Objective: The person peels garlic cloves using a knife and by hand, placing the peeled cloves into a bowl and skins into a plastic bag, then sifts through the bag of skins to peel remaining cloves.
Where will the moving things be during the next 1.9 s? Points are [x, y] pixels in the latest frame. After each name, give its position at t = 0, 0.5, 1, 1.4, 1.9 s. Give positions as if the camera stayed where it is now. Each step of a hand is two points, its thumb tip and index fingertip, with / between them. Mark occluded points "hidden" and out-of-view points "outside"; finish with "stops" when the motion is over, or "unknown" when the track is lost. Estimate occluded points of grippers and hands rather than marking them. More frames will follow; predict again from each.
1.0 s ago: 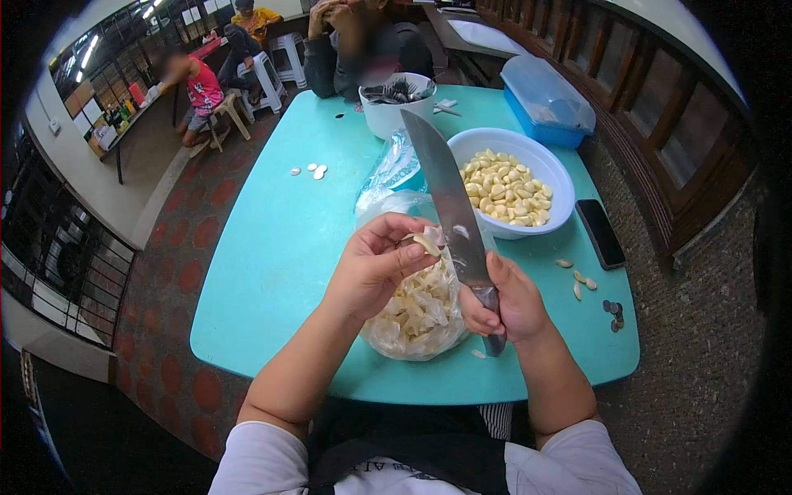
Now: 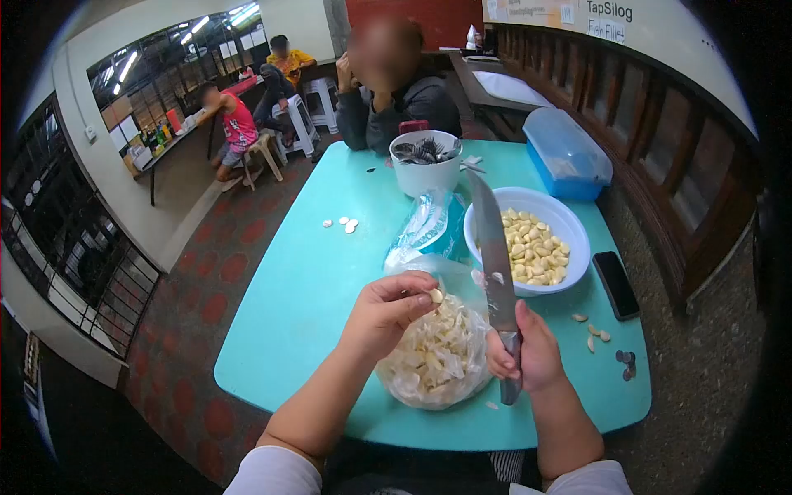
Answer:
large kitchen knife: [497, 282] [478, 296] [448, 299] [458, 292] [467, 305]
garlic clove: [436, 297] [442, 298] [449, 313] [455, 320] [444, 299]
left hand: [424, 301]/[429, 283] [432, 304]/[434, 286] [447, 318]/[444, 302] [454, 326]/[449, 311] [441, 308]/[437, 289]
right hand: [525, 297]/[483, 310] [499, 313]/[464, 302] [471, 337]/[459, 301] [485, 326]/[456, 310] [487, 327]/[464, 303]

